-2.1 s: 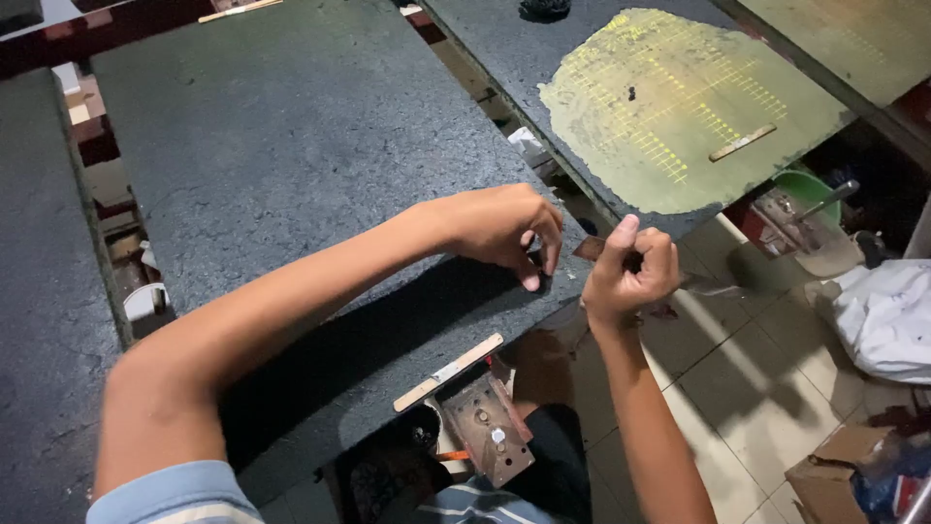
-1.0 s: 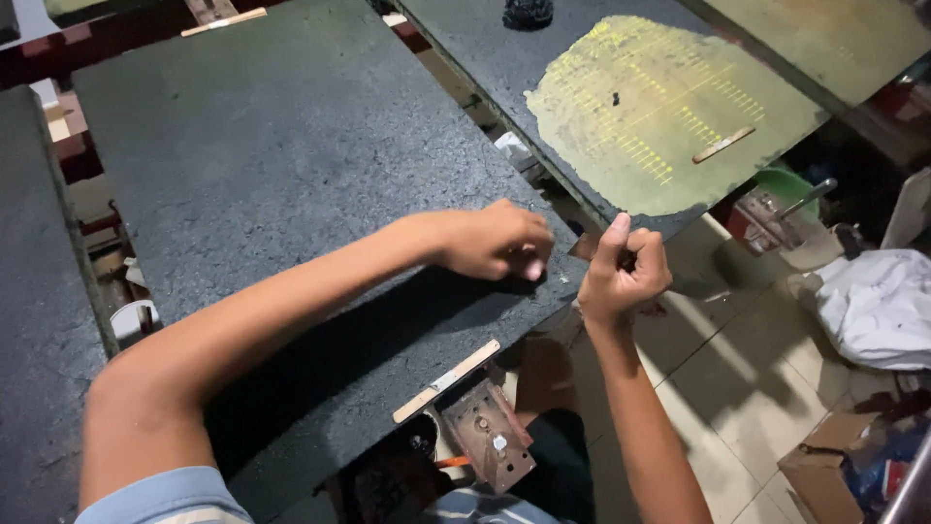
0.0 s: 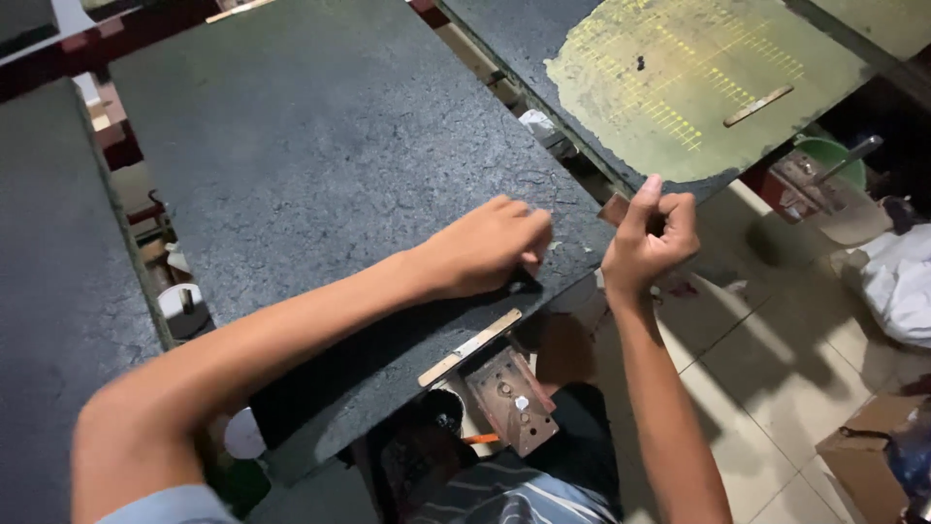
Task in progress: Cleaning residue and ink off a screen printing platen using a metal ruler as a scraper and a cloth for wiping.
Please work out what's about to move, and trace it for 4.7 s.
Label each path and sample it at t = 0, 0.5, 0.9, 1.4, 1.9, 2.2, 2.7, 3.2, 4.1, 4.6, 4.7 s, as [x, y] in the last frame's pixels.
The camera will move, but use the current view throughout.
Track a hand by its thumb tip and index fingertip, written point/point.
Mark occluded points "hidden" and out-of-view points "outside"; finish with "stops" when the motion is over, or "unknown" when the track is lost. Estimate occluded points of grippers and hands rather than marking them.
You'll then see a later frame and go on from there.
metal ruler: [701, 262] [698, 269] [701, 271] [523, 142] [395, 171] stops
left hand: [536, 264]/[535, 247] [541, 231]/[552, 216] [465, 143]/[461, 130] [380, 156]/[355, 133] [330, 136]/[306, 140] [326, 147]/[315, 126] [357, 159]/[349, 144] [360, 163]/[352, 145] [366, 168]/[358, 149] stops
right hand: [665, 182]/[648, 222] [658, 183]/[643, 221] [638, 175]/[629, 214] [410, 205]/[415, 196] [533, 241]/[523, 216] [547, 260]/[540, 239] [546, 256]/[539, 233] [552, 254]/[543, 252] [546, 252]/[543, 237] [555, 244]/[561, 215] [542, 254]/[551, 223]

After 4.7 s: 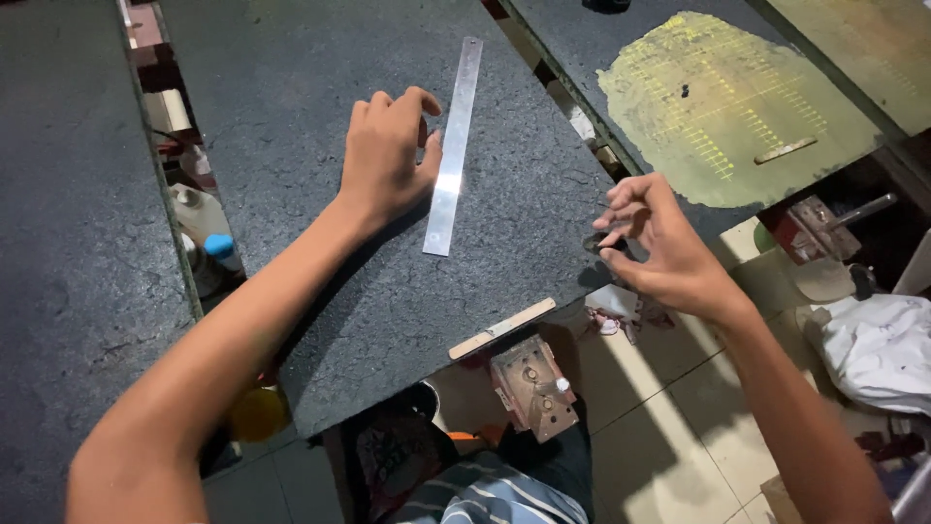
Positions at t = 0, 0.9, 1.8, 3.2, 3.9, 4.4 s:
left hand: [436, 137]/[434, 116] [435, 140]/[436, 118] [444, 152]/[454, 134] stops
right hand: [601, 246]/[616, 217] [615, 261]/[597, 243] [606, 247]/[613, 214] [600, 259]/[602, 240] [619, 251]/[597, 254] [614, 237]/[617, 229]

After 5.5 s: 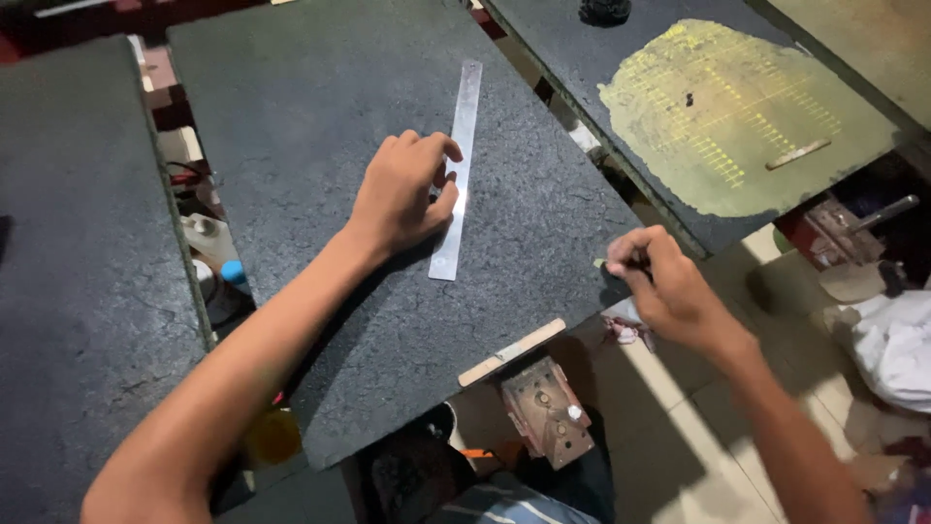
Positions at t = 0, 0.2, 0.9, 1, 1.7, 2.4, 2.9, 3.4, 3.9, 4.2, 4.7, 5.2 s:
metal ruler: [460, 170] [460, 170] [460, 170] [460, 170] [460, 170] [460, 170] [460, 170] [458, 172] [489, 157] [549, 98] [754, 183] [884, 269]
left hand: [448, 178]/[455, 163] [448, 180]/[457, 162] [448, 181]/[457, 159] [445, 181]/[455, 153] [435, 192]/[443, 174] [443, 162]/[451, 137] [373, 116]/[367, 113] [376, 146]/[345, 103] [479, 207]/[465, 187] [476, 208]/[463, 197] [568, 242]/[532, 252] [582, 278]/[570, 220]
right hand: [620, 265]/[620, 258] [621, 253]/[632, 244] [630, 242]/[650, 243] [611, 246]/[644, 234] [594, 250]/[616, 240] [460, 183]/[481, 156] [423, 76]/[447, 91] [447, 130]/[480, 94] [488, 115]/[541, 98] [539, 70]/[584, 36] [741, 100]/outside [676, 248]/[688, 237]

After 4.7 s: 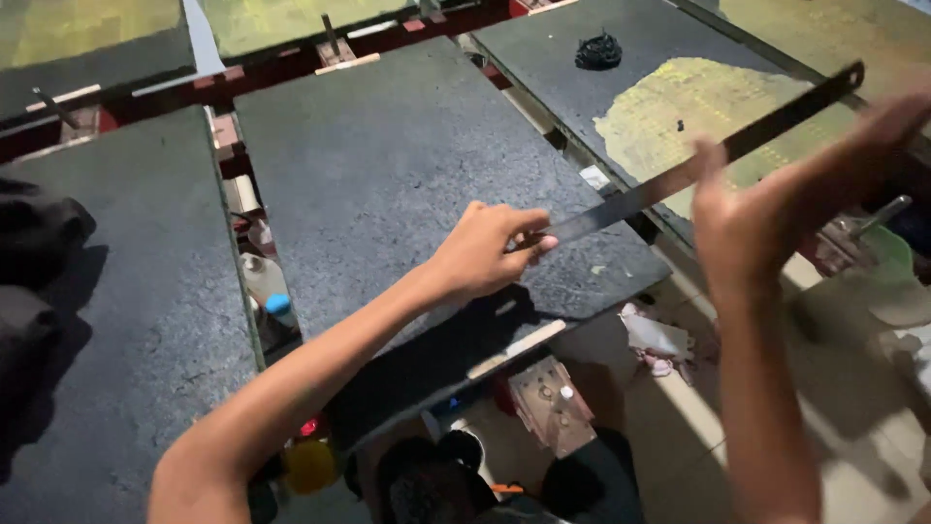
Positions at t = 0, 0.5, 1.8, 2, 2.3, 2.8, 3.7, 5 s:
metal ruler: [691, 170] [829, 242] [789, 285] [795, 260] [783, 259] [773, 254] [769, 211] [748, 288]
left hand: [554, 240]/[524, 250] [573, 275]/[563, 227] [570, 277]/[578, 226] [569, 275]/[577, 227] [570, 286]/[582, 238] [579, 318]/[590, 228] [585, 317]/[572, 224] [587, 316]/[574, 222]
right hand: [702, 114]/[892, 118] [657, 245]/[670, 236] [604, 277]/[582, 245] [628, 284]/[618, 268] [619, 285]/[610, 271] [619, 285]/[611, 265] [608, 252]/[627, 241] [616, 247]/[634, 255]

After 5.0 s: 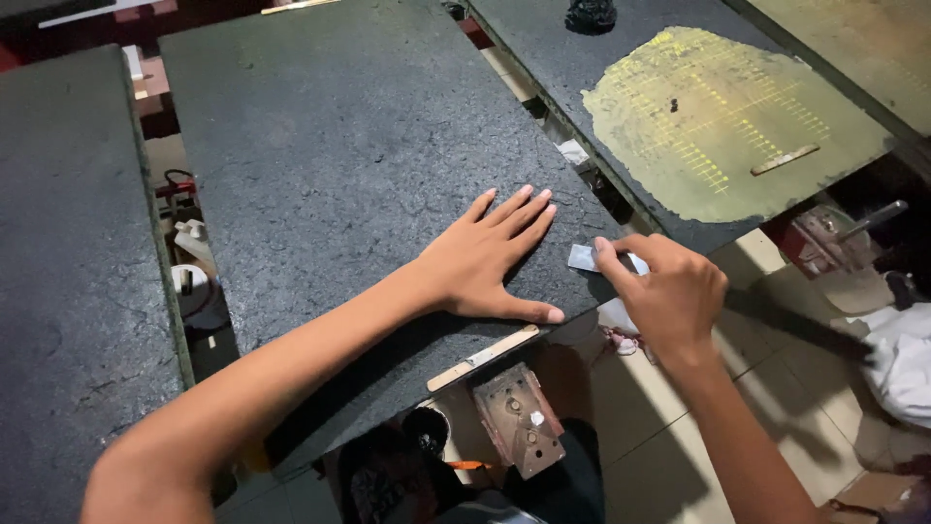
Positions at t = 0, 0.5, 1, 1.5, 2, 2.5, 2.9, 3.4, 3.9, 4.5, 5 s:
metal ruler: [739, 303] [765, 298] [753, 338] [727, 321] [765, 351] [758, 368] [723, 391] [742, 372] [778, 330] [735, 310] [780, 258]
right hand: [598, 243]/[616, 252] [606, 253]/[631, 257] [604, 261]/[630, 268] [592, 224]/[617, 241] [588, 301]/[615, 253] [599, 300]/[599, 271] [595, 293]/[602, 260] [621, 268]/[624, 239] [599, 283]/[595, 269] [599, 249]/[589, 225] [590, 286]/[592, 268]

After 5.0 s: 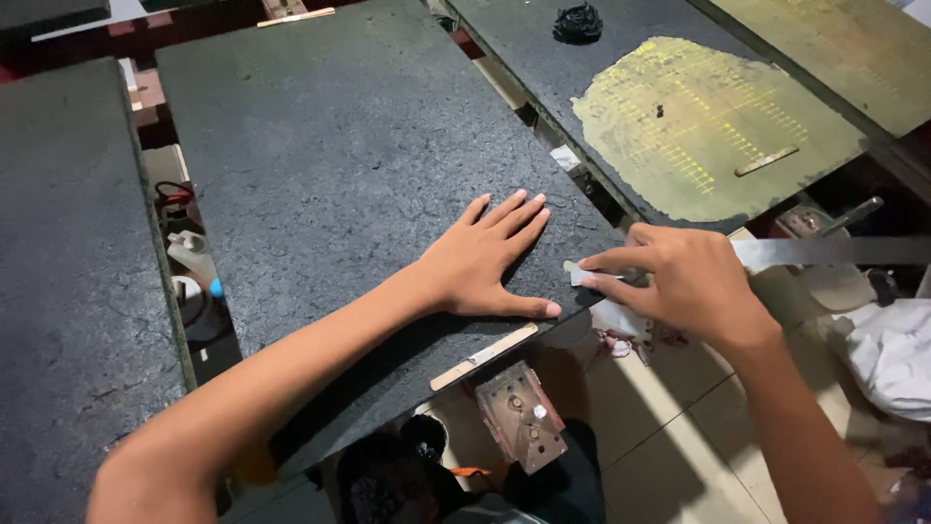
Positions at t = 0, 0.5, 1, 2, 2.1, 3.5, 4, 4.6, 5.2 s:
metal ruler: [764, 253] [747, 235] [747, 284] [736, 363] [727, 364] [742, 297] [761, 327] [744, 319] [698, 344]
left hand: [554, 315]/[550, 210] [557, 314]/[549, 210] [560, 318]/[547, 217] [559, 316]/[543, 216] [560, 316]/[543, 216] [559, 316]/[544, 215] [559, 317]/[545, 217] [562, 320]/[548, 218] [558, 298]/[556, 232]
right hand: [585, 285]/[586, 268] [580, 279]/[589, 269] [576, 284]/[586, 276] [572, 276]/[604, 271] [573, 276]/[605, 271] [582, 264]/[592, 258] [592, 282]/[598, 274] [576, 269]/[591, 262] [587, 257]/[590, 258]

